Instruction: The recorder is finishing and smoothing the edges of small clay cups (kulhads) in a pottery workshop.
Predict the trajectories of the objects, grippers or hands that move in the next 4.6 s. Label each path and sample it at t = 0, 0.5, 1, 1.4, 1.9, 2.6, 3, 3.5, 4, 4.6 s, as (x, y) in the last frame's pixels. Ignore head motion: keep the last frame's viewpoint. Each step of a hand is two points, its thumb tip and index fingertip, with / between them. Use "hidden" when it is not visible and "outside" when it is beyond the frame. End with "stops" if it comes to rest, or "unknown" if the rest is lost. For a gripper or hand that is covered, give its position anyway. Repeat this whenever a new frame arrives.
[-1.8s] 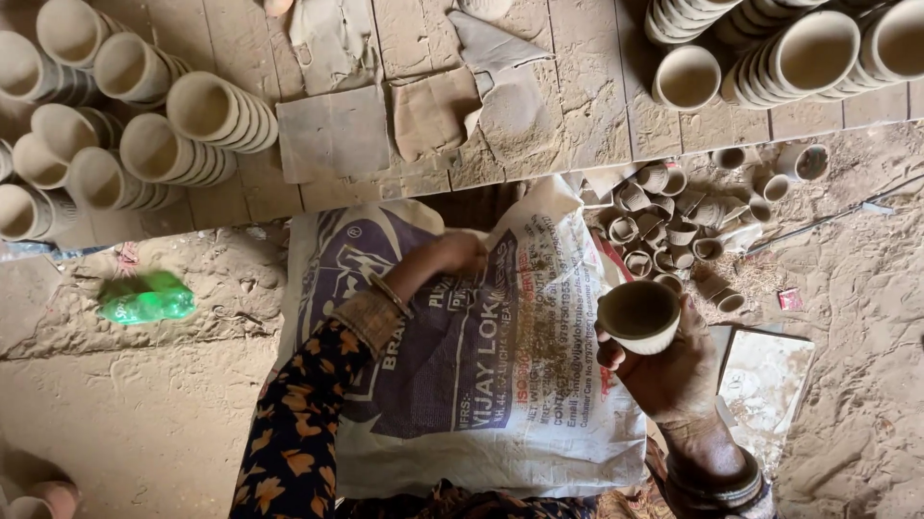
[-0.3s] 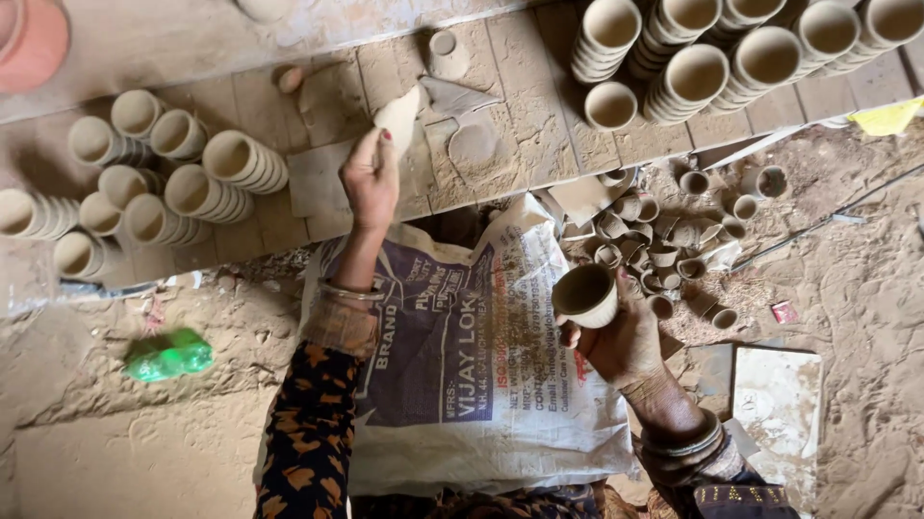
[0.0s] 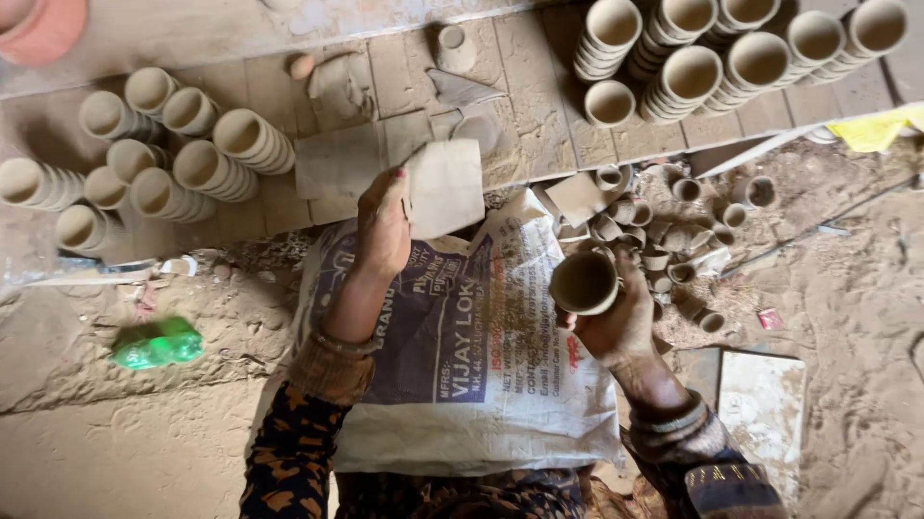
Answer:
small clay cup: (585, 283) (595, 322) (572, 319) (562, 315) (546, 325) (539, 332) (537, 324) (597, 310) (561, 341) (549, 329)
dusty sandpaper piece: (443, 187) (523, 288) (537, 330) (538, 314) (521, 324) (528, 337) (522, 329) (438, 308) (442, 317) (508, 311)
left hand: (401, 176)/(413, 168) (575, 346)/(577, 340) (554, 349)/(567, 343) (556, 346)/(564, 332) (560, 360)/(569, 348) (544, 344)/(542, 320) (532, 353)/(547, 334) (422, 340)/(429, 290) (432, 352)/(431, 309) (537, 368)/(547, 354)
right hand: (627, 252)/(582, 251) (615, 276)/(569, 274) (580, 306)/(566, 294) (568, 299)/(542, 290) (588, 281)/(553, 263) (546, 307)/(525, 300) (516, 319)/(526, 281) (626, 271)/(563, 277) (580, 298)/(533, 311) (564, 297)/(525, 302)

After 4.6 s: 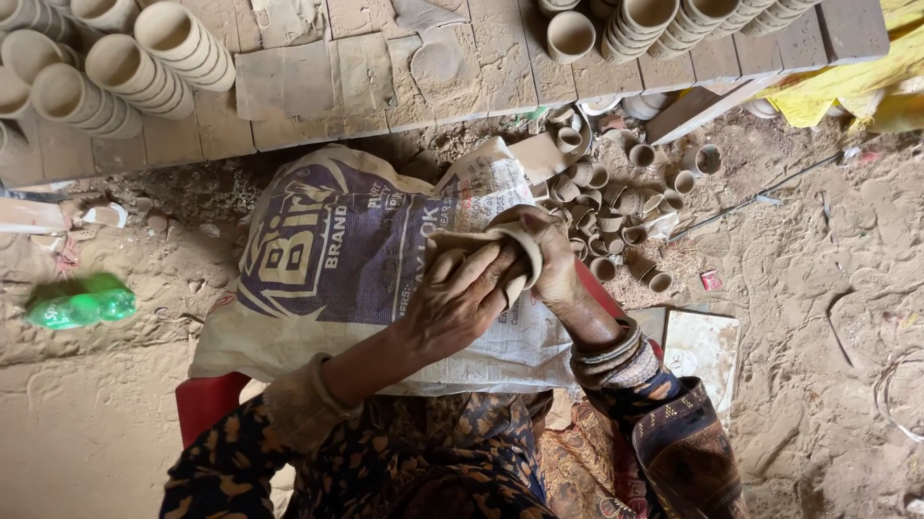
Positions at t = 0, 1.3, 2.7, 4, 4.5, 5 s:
small clay cup: (520, 252) hidden (505, 185) (526, 251) (515, 240) (525, 247)
dusty sandpaper piece: (476, 255) (505, 286) (421, 203) (434, 270) (473, 251) (479, 256)
left hand: (507, 288)/(517, 273) (532, 335)/(560, 304) (397, 200)/(423, 157) (435, 273)/(448, 254) (508, 283)/(516, 255) (522, 281)/(530, 252)
right hand: (535, 218)/(496, 227) (504, 227)/(514, 233) (493, 214)/(511, 169) (557, 218)/(508, 217) (515, 228)/(508, 214) (529, 229)/(521, 216)

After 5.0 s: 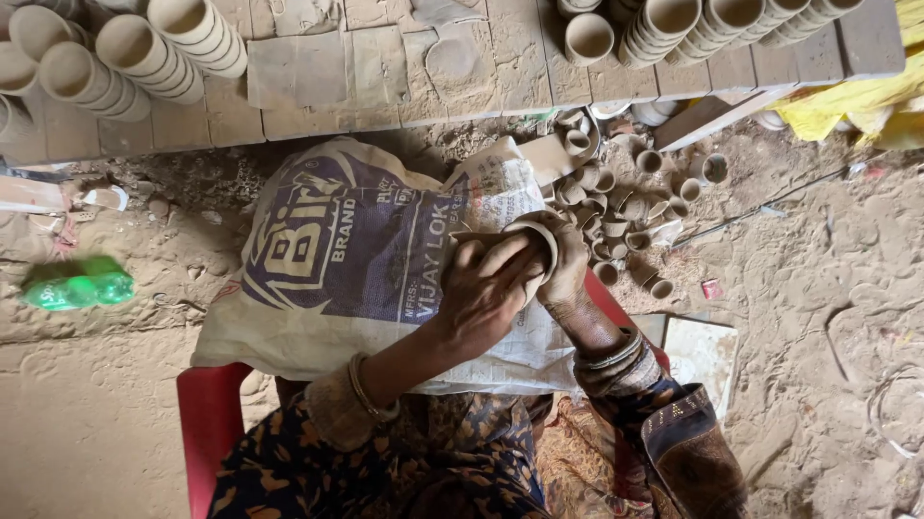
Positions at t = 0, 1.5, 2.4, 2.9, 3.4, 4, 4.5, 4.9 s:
small clay cup: (533, 248) (525, 255) (542, 242) (526, 251) (526, 221) (521, 138) (610, 33) (610, 44)
dusty sandpaper piece: (487, 257) (500, 275) (407, 251) (434, 259) (475, 281) (512, 169) (604, 63) (595, 87)
left hand: (529, 282)/(538, 253) (517, 283)/(522, 278) (416, 274)/(420, 243) (452, 274)/(453, 243) (463, 293)/(487, 273) (502, 175)/(523, 165) (589, 63)/(602, 58) (577, 81)/(598, 70)
right hand: (537, 230)/(529, 217) (519, 235)/(522, 223) (577, 211)/(539, 209) (533, 238)/(533, 215) (529, 218)/(540, 201) (601, 185)/(589, 179) (566, 211)/(560, 198) (560, 220)/(550, 209)

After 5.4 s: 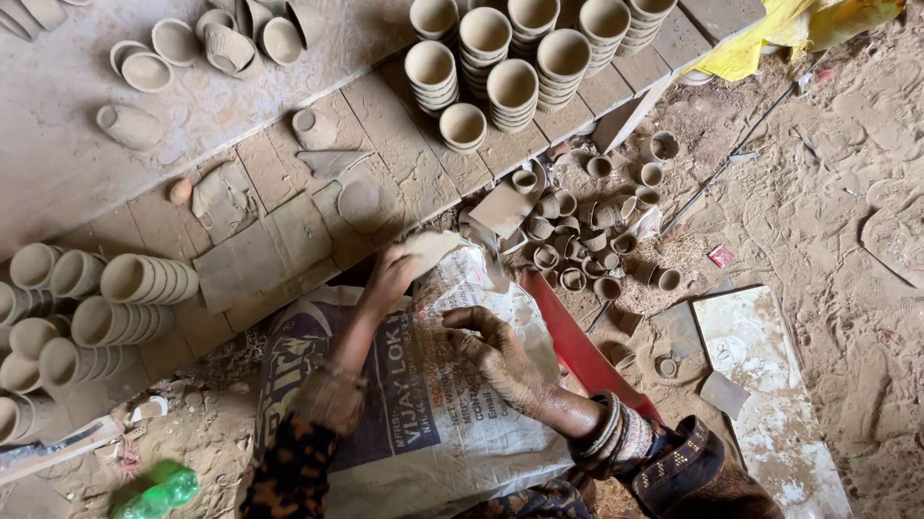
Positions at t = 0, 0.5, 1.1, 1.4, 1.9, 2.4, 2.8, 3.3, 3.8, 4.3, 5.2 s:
dusty sandpaper piece: (430, 251) (332, 328) (293, 325) (287, 332) (302, 332) (295, 333) (294, 331) (316, 337) (302, 345) (288, 385) (336, 403)
small ribbed clay cup: (308, 23) (308, 23) (308, 23) (308, 23) (304, 41) (328, 48) (267, 117) (308, 232) (354, 271) (389, 380) (454, 388)
left hand: (418, 252)/(435, 242) (313, 340)/(319, 327) (275, 337)/(278, 316) (271, 344)/(271, 324) (285, 345)/(284, 336) (279, 346)/(278, 340) (276, 341)/(279, 324) (296, 344)/(297, 323) (279, 353)/(284, 319) (263, 399)/(270, 362) (308, 428)/(310, 412)
right hand: (453, 335)/(448, 325) (462, 316)/(460, 307) (290, 196)/(304, 186) (258, 120)/(273, 93) (314, 49)/(300, 15) (348, 58)/(334, 56) (291, 128)/(289, 131) (333, 217)/(314, 228) (367, 264)/(347, 259) (409, 321)/(359, 354) (462, 322)/(421, 376)

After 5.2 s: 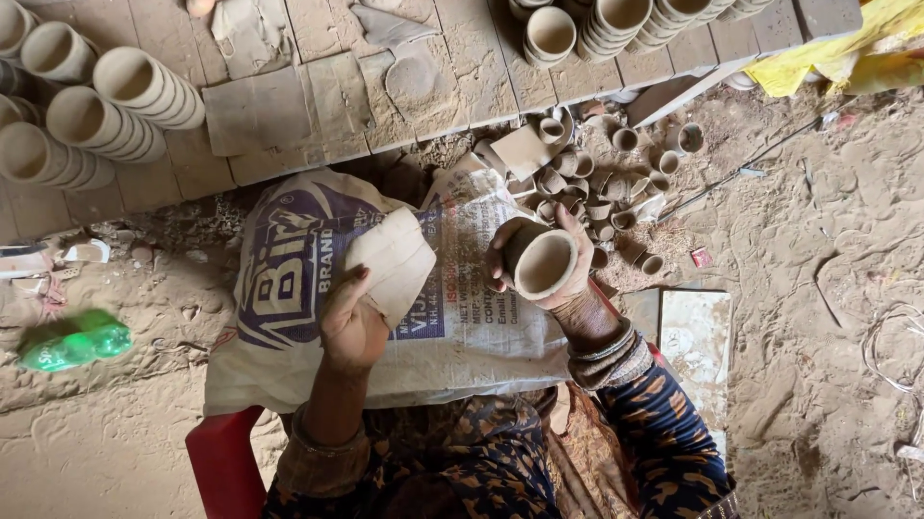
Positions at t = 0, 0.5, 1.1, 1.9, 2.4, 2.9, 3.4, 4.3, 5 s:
dusty sandpaper piece: (391, 264) (417, 285) (373, 267) (436, 241) (406, 262) (415, 248) (423, 238) (412, 265) (378, 268)
small ribbed clay cup: (543, 262) (482, 239) (434, 243) (465, 230) (431, 254) (458, 243) (454, 255) (448, 253) (438, 240)
left hand: (355, 281)/(366, 263) (377, 288)/(395, 249) (387, 294)/(382, 265) (438, 246)/(432, 213) (375, 244)/(410, 210) (417, 255)/(403, 213) (406, 229)/(404, 198) (415, 266)/(395, 218) (339, 269)/(376, 218)
right hand: (563, 205)/(506, 247) (525, 227)/(478, 199) (466, 260)/(454, 243) (484, 258)/(479, 254) (455, 283)/(446, 266) (464, 279)/(455, 268) (468, 280)/(469, 266) (450, 277)/(441, 267) (455, 272)/(445, 248)

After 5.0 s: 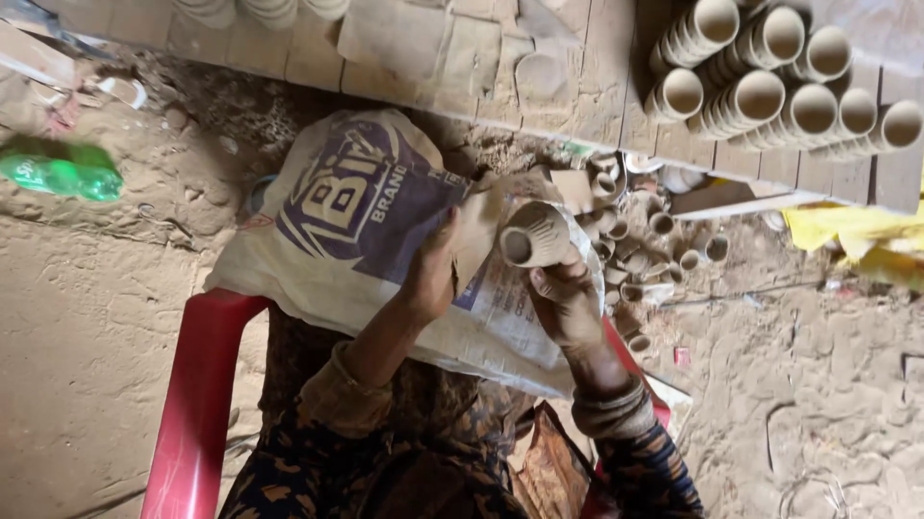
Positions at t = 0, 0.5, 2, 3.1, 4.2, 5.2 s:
dusty sandpaper piece: (476, 235) (471, 224) (483, 243) (489, 243) (493, 246) (501, 251)
small ribbed clay cup: (536, 236) (521, 246) (521, 242) (523, 256) (529, 267) (532, 271)
left hand: (448, 219)/(492, 190) (449, 245)/(480, 189) (472, 273)/(488, 211) (519, 283)/(525, 247) stops
right hand: (531, 272)/(532, 247) (553, 256)/(533, 231) (531, 273)/(531, 251) (525, 274)/(517, 256) (521, 271)/(513, 256) (522, 278)/(512, 269)

